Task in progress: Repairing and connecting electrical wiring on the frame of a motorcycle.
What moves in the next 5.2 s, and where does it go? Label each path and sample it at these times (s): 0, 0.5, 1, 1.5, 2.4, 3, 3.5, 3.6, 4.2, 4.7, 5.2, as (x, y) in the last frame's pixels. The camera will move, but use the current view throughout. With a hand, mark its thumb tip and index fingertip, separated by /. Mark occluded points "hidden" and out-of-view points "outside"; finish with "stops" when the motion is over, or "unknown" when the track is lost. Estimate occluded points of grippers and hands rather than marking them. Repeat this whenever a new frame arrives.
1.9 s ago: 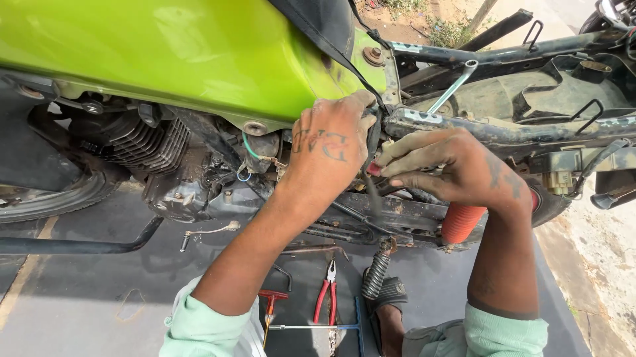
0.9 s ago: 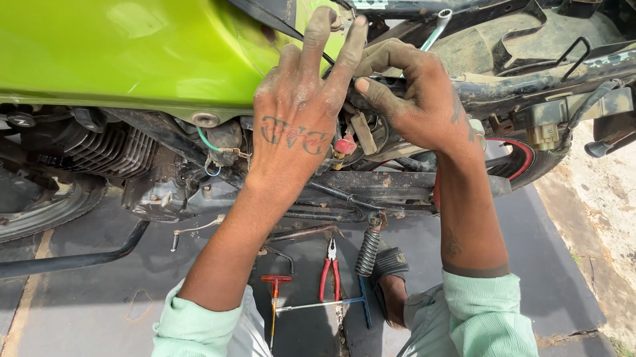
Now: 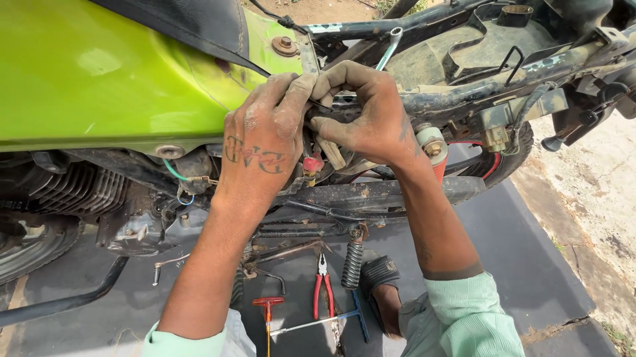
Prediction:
black rubber strap: (320, 107) (339, 79) (350, 121) (313, 120) (318, 122) (309, 129) (314, 126) (312, 128) (322, 129) (320, 128) (317, 124)
left hand: (299, 108)/(304, 77) (290, 104)/(296, 89) (291, 113)/(292, 103) (294, 118)/(296, 100) (287, 118)/(294, 98) (293, 120)/(290, 111) (291, 116)/(292, 109) (293, 119)/(295, 107) (287, 115)/(304, 100) (310, 113)/(299, 100) (305, 113)/(302, 96)
right hand: (316, 124)/(319, 98) (380, 61)/(392, 52) (372, 94)/(370, 77) (324, 105)/(324, 97) (317, 103)/(318, 92) (307, 109)/(301, 93) (330, 104)/(330, 97) (322, 115)/(322, 90) (323, 106)/(318, 102) (323, 102)/(321, 91) (323, 102)/(323, 93)

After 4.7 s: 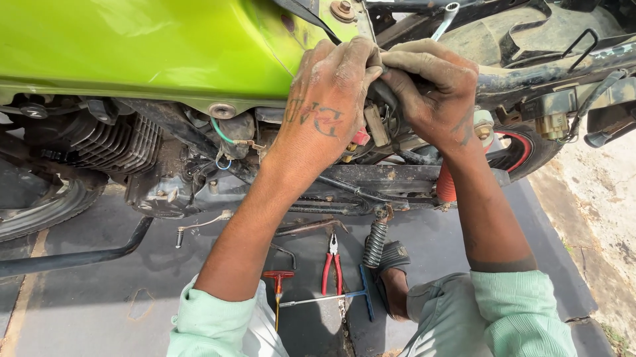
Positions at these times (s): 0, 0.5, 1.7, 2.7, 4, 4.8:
black rubber strap: (384, 93) (382, 89) (406, 95) (358, 77) (369, 69) (392, 60)
left hand: (380, 75)/(370, 60) (378, 74)/(378, 56) (378, 124)/(367, 97) (346, 108)/(340, 104) (371, 79)/(355, 107) (366, 98)/(353, 121)
right hand: (388, 67)/(390, 55) (387, 68)/(389, 58) (432, 23)/(451, 2) (383, 46)/(387, 21) (393, 42)/(404, 22) (424, 26)/(428, 16)

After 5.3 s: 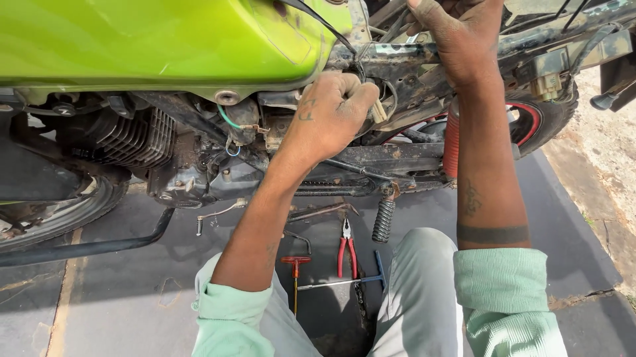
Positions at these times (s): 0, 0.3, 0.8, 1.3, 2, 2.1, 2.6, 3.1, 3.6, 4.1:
black rubber strap: (376, 50) (365, 73) (396, 114) (419, 149) (350, 72) (349, 73) (346, 72) (344, 78) (345, 73) (352, 81)
left hand: (369, 89)/(347, 117) (395, 113)/(371, 126) (409, 157)/(401, 152) (410, 232)/(401, 211) (340, 70)/(339, 46) (341, 70)/(341, 50) (341, 64)/(339, 58) (341, 64)/(345, 43) (337, 61)/(343, 38) (326, 60)/(333, 33)
right hand: outside (410, 0)/(412, 1) (377, 85)/(379, 80) (389, 89)/(387, 82) (354, 76)/(361, 68) (355, 71)/(361, 67) (350, 72)/(354, 64) (353, 70)/(356, 60) (350, 69)/(354, 59) (354, 60)/(340, 34)

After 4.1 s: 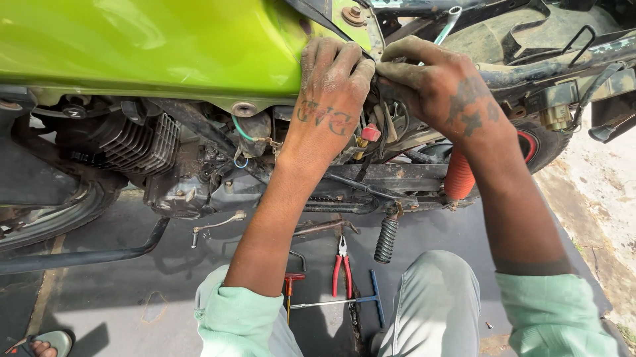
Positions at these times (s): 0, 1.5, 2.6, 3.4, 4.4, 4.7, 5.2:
black rubber strap: (384, 104) (385, 82) (395, 74) (415, 47) (447, 59) (446, 49) (438, 40)
left hand: (358, 83)/(368, 58) (366, 84)/(372, 63) (369, 81)/(374, 68) (345, 74)/(373, 38) (431, 84)/(427, 61) (327, 38)/(318, 42) (337, 46)/(341, 47)
right hand: (387, 84)/(377, 60) (397, 69)/(388, 54) (412, 54)/(401, 42) outside/(454, 20) (399, 77)/(403, 70) (430, 19)/(415, 18) (410, 24)/(398, 13)

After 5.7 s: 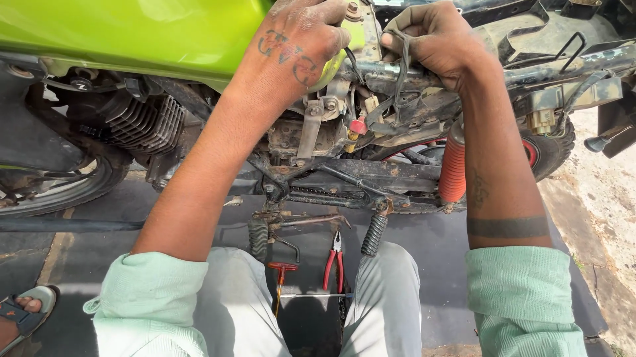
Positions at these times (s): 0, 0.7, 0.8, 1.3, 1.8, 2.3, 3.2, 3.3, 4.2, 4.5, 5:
black rubber strap: (401, 69) (393, 74) (393, 71) (390, 74) (392, 70) (397, 67) (395, 75) (392, 73) (365, 55) (317, 104) (332, 106)
left hand: (326, 42)/(332, 42) (319, 44)/(338, 44) (321, 44)/(332, 48) (327, 53)/(327, 53) (328, 61)/(335, 61) (321, 48)/(326, 49) (330, 65)/(341, 55) (328, 66)/(341, 57) (375, 21)/(379, 15) (400, 46)/(386, 38) (343, 84)/(358, 68)
right hand: (381, 40)/(383, 34) (389, 9)/(382, 12) (390, 9)/(385, 16) (401, 6)/(400, 19) outside outside/(411, 11) outside/(416, 12) unknown

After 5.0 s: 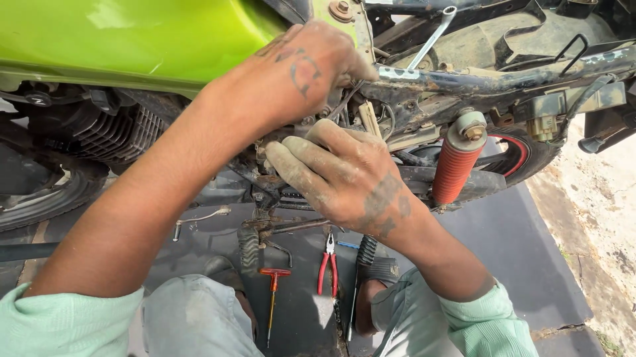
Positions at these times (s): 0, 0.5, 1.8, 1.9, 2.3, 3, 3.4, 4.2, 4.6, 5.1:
black rubber strap: (333, 114) (266, 192) (326, 71) (328, 74) (335, 76) (337, 78) (321, 65) (351, 83) (351, 84) (365, 137)
left hand: (340, 85)/(355, 67) (352, 138)/(356, 111) (332, 106)/(337, 93) (331, 106)/(336, 94) (331, 104)/(336, 93) (329, 102)/(333, 92) (327, 97)/(332, 92) (334, 94)/(335, 97) (334, 86)/(336, 97) (341, 64)/(341, 83)
right hand: (296, 175)/(270, 148) (284, 188)/(259, 155) (336, 64)/(334, 18) (332, 72)/(330, 24) (332, 67)/(327, 36) (348, 70)/(337, 55) (341, 72)/(354, 62) (382, 87)/(382, 102) (410, 77)/(405, 96) (409, 145)/(410, 153)

